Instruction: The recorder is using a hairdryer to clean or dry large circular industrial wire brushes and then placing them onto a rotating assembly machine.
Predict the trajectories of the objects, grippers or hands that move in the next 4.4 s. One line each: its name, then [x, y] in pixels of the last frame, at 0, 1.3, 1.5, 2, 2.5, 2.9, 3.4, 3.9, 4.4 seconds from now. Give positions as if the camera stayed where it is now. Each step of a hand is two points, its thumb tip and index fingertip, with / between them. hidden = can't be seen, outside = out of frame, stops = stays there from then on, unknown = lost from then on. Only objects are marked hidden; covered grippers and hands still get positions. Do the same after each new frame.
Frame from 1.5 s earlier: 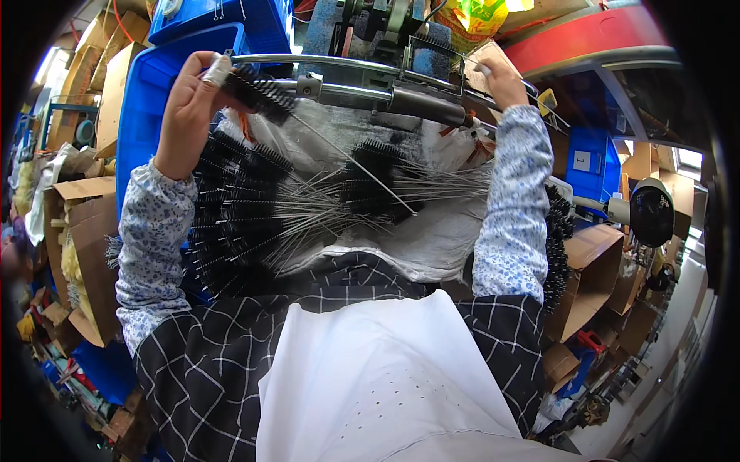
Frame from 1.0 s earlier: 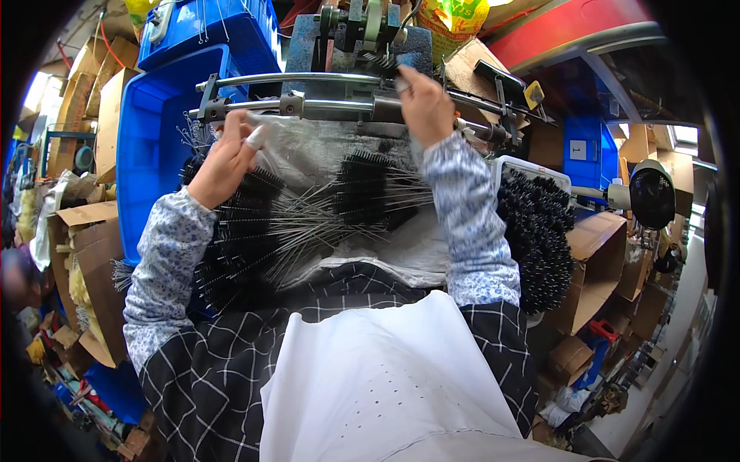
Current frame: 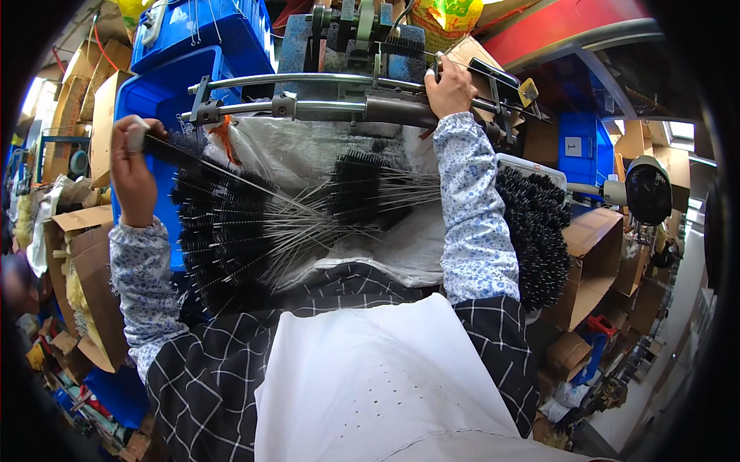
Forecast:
black bristle brush with wire stem: [425, 52] [430, 51] [444, 72] hidden hidden hidden hidden hidden hidden
black bristle brush with wire stem: [202, 162] [259, 130] [296, 133] [433, 73] [425, 67] [425, 65] [424, 51] [394, 46] [392, 45]
black bristle brush with wire stem: hidden hidden hidden hidden hidden [216, 164] [152, 162] [152, 162] [172, 145]
sliding metal machine carriage: [399, 110] [406, 111] [406, 111] [406, 111] [398, 110] [400, 110] [398, 110] [375, 106] [371, 106]
left hand: [133, 127]/[144, 121] [188, 82]/[199, 85] [231, 84]/[241, 92] [247, 157]/[244, 149] [233, 174]/[228, 172] [157, 136]/[164, 132] [79, 144]/[91, 128] [75, 142]/[89, 129] [91, 123]/[104, 112]
right hand: [434, 73]/[445, 55] [456, 61]/[457, 57] [470, 85]/[464, 77] [415, 71]/[416, 61] [414, 64]/[412, 54] [415, 65]/[412, 54] [430, 68]/[438, 49] [410, 65]/[417, 50] [406, 66]/[412, 52]

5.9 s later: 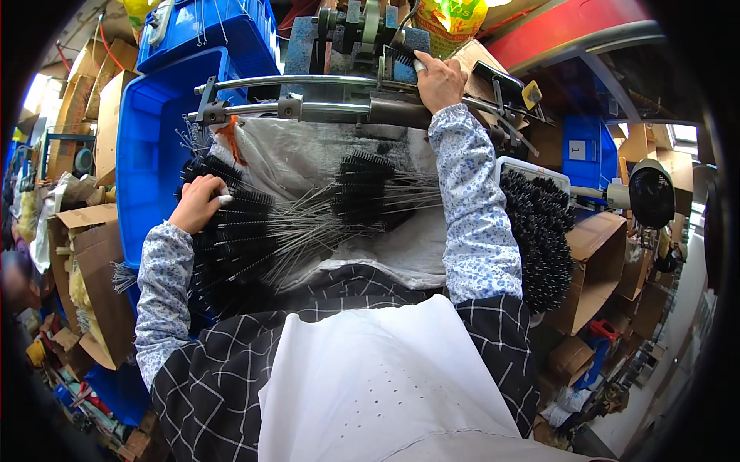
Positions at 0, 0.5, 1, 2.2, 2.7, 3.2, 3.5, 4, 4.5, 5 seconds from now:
black bristle brush with wire stem: [425, 68] [430, 52] [380, 44] hidden hidden hidden hidden hidden hidden hidden
black bristle brush with wire stem: hidden [202, 159] [125, 164] [336, 135] [425, 72] [424, 69] [423, 55] [411, 50] [369, 43] [427, 50]
black bristle brush with wire stem: hidden hidden hidden hidden hidden [225, 190] [169, 157] [180, 144] [173, 152] [228, 141]
sliding metal machine carriage: [402, 112] [403, 112] [363, 106] [404, 109] [404, 109] [404, 110] [408, 111] [394, 109] [344, 106] [408, 112]
left hand: [223, 197]/[221, 191] [137, 139]/[141, 130] [68, 167]/[63, 149] [262, 89]/[273, 85] [222, 212]/[217, 203] [165, 174]/[168, 165] [95, 162]/[96, 145] [84, 155]/[85, 133] [81, 161]/[81, 140] [140, 126]/[149, 107]
right hand: [421, 66]/[416, 54] [432, 76]/[443, 58] [397, 67]/[405, 50] [437, 139]/[425, 129] [421, 68]/[421, 58] [421, 69]/[419, 58] [424, 63]/[418, 46] [423, 70]/[431, 54] [383, 64]/[391, 50] [448, 57]/[450, 51]

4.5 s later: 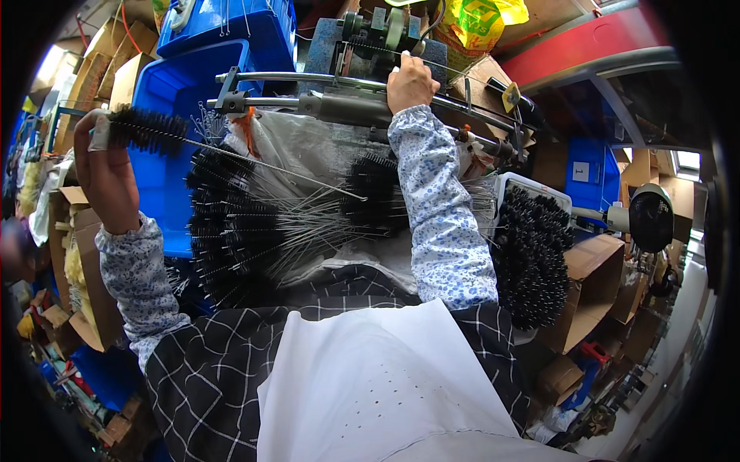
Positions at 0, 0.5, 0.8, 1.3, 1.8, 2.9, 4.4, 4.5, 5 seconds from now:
black bristle brush with wire stem: [384, 50] [439, 61] [455, 90] hidden hidden hidden hidden hidden hidden
black bristle brush with wire stem: [185, 140] [242, 134] [307, 149] [442, 84] [435, 72] [383, 48] hidden hidden hidden
black bristle brush with wire stem: hidden hidden hidden hidden hidden [171, 182] [449, 87] [439, 79] [437, 63]
sliding metal machine carriage: [355, 110] [418, 120] [418, 120] [418, 120] [411, 119] [361, 111] [421, 122] stops
left hand: [92, 139]/[94, 118] [156, 110]/[166, 91] [231, 101]/[244, 91] [241, 195]/[235, 179] [228, 218]/[222, 212] [90, 164]/[95, 148] [248, 219]/[240, 204] [235, 241]/[228, 232] [225, 245]/[219, 242]
right hand: [396, 72]/[405, 58] [459, 69]/[462, 63] [480, 110]/[474, 99] [430, 88]/[429, 76] [434, 74]/[427, 61] [400, 72]/[409, 55] [435, 81]/[438, 71] [432, 74]/[434, 64] [433, 70]/[424, 55]

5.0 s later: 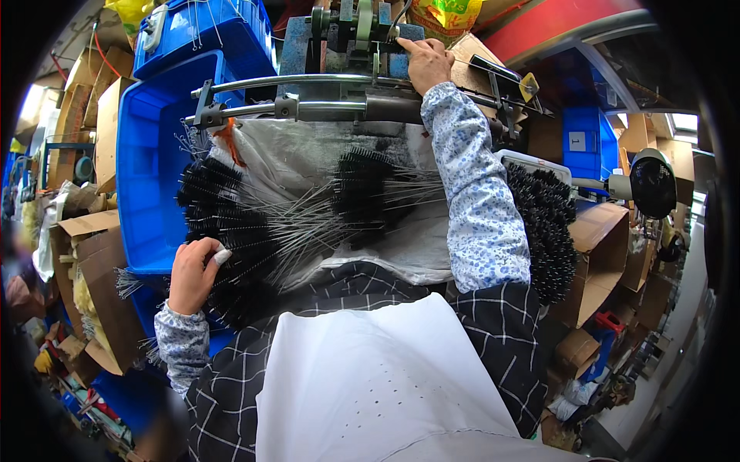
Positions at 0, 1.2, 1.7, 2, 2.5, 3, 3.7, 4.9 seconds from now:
black bristle brush with wire stem: [414, 49] [357, 41] [424, 49] [434, 84] [495, 109] [537, 137] [451, 190] [383, 168]
black bristle brush with wire stem: hidden [142, 230] [231, 167] [272, 167] [251, 204] [265, 208] hidden hidden
black hairdryer: [495, 73] [495, 73] [495, 73] [495, 73] [495, 73] [495, 73] [502, 87] [622, 208]
sliding metal machine carriage: [399, 109] [336, 106] [400, 110] stops
left hand: [222, 255]/[217, 253] [61, 240]/[63, 223] [139, 149]/[146, 135] [187, 137]/[197, 125] [160, 175]/[165, 161] [199, 210]/[184, 189] [369, 242]/[371, 238] [285, 263]/[280, 246]
right hand: [411, 56]/[400, 42] [375, 63]/[383, 45] [449, 59]/[452, 52] [470, 99]/[463, 95] [487, 163]/[467, 157] [506, 170]/[489, 166] [501, 119]/[513, 124] [587, 216]/[596, 216]

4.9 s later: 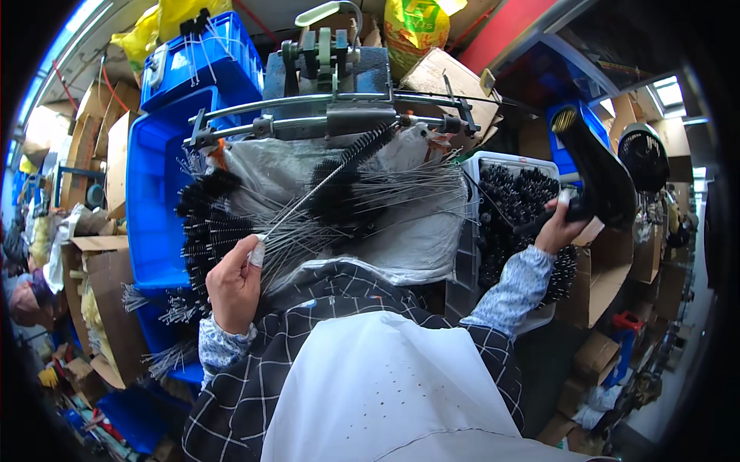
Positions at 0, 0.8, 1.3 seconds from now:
black bristle brush with wire stem: [341, 166] [316, 157] [319, 168]
black hairdryer: [597, 173] [533, 188] [528, 185]
left hand: [258, 253]/[255, 238] [243, 256]/[238, 241] [242, 252]/[239, 242]
right hand: [565, 194]/[576, 194] [520, 209]/[541, 198] [517, 212]/[530, 202]

